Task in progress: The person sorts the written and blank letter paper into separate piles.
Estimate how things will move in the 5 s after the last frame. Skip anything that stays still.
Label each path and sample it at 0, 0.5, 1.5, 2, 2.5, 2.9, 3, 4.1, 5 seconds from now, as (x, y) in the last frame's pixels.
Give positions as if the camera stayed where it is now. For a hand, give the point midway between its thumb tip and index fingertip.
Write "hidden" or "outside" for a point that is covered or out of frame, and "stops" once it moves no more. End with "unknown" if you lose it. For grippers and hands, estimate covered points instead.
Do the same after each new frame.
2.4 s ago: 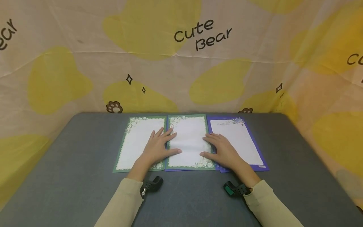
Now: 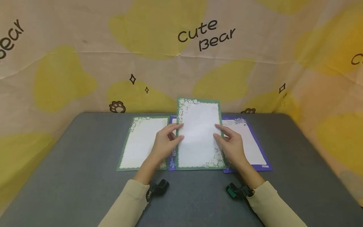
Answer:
green-bordered letter sheet: (199, 134) (182, 129) (148, 136) (148, 140) stops
left hand: (181, 130) (163, 125) (130, 131) (131, 135) (130, 137) (136, 133) (147, 132) unknown
right hand: (213, 129) (197, 125) (164, 131) (163, 137) (163, 139) (164, 137) (167, 136) (194, 150) (196, 146)

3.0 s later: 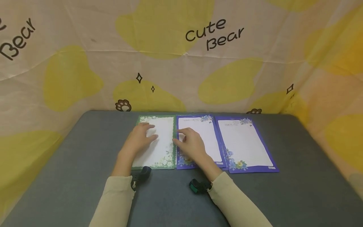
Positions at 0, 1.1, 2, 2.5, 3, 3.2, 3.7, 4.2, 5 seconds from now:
blue-bordered floral letter sheet: (199, 141) (199, 141) (199, 141) (198, 141) (199, 140) (199, 140) (199, 138) (199, 134) (200, 132)
right hand: (173, 136) (200, 149) (202, 146) (209, 140) (214, 137) (214, 137) (215, 136) (217, 134) (216, 133)

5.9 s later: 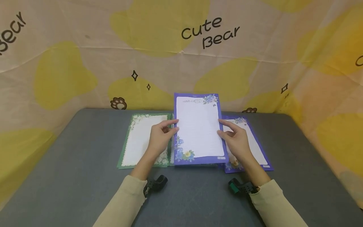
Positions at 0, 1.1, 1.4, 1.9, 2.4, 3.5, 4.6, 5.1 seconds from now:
blue-bordered floral letter sheet: (199, 129) (238, 120) (245, 120) (245, 126) (241, 130) (238, 142) stops
left hand: (176, 125) (212, 116) (219, 117) (219, 122) (218, 125) (216, 137) stops
right hand: (217, 126) (260, 114) (268, 114) (265, 118) (262, 122) (254, 135) (250, 134) (250, 135)

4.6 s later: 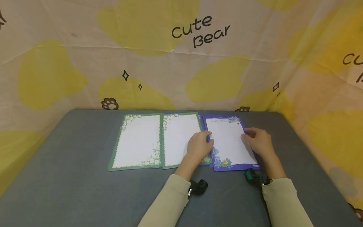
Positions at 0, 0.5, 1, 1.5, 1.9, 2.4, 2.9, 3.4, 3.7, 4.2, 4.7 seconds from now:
left hand: (210, 136) (209, 136) (175, 134) (168, 139) (168, 139) (168, 140) (170, 142) (169, 141) (167, 140) (169, 140) (166, 133)
right hand: (242, 133) (243, 133) (244, 133) (243, 133) (225, 128) (191, 144) (191, 146) (192, 144) (197, 137) (200, 132) (199, 133)

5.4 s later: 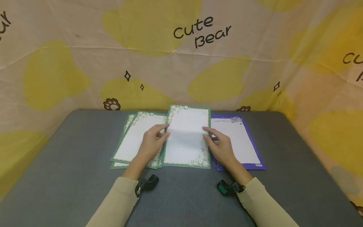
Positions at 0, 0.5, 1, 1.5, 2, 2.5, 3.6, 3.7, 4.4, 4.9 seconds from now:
green-bordered letter sheet: (188, 136) (188, 134) (180, 134) (160, 136) (145, 139) (143, 140) (139, 138) stops
left hand: (168, 129) (169, 128) (161, 124) (142, 125) (127, 128) (118, 124) (121, 126) (122, 126) (163, 133) (172, 138)
right hand: (202, 132) (204, 130) (196, 128) (174, 132) (160, 139) (159, 135) (152, 123) (155, 125) (186, 138) (192, 140)

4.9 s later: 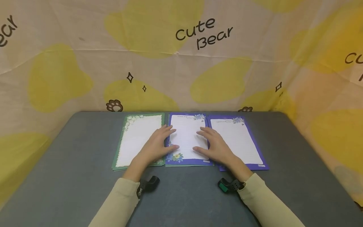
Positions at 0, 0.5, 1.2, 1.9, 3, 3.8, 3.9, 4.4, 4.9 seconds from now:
blue-bordered floral letter sheet: (189, 139) (190, 140) (191, 140) (190, 141) (191, 138) (194, 134) (194, 134) (194, 133) (203, 131)
left hand: (175, 138) (176, 143) (176, 142) (175, 142) (176, 140) (173, 131) (173, 131) (174, 132) (180, 131)
right hand: (194, 141) (193, 144) (193, 144) (194, 144) (204, 127) (202, 129) (202, 129) (204, 128) (216, 123)

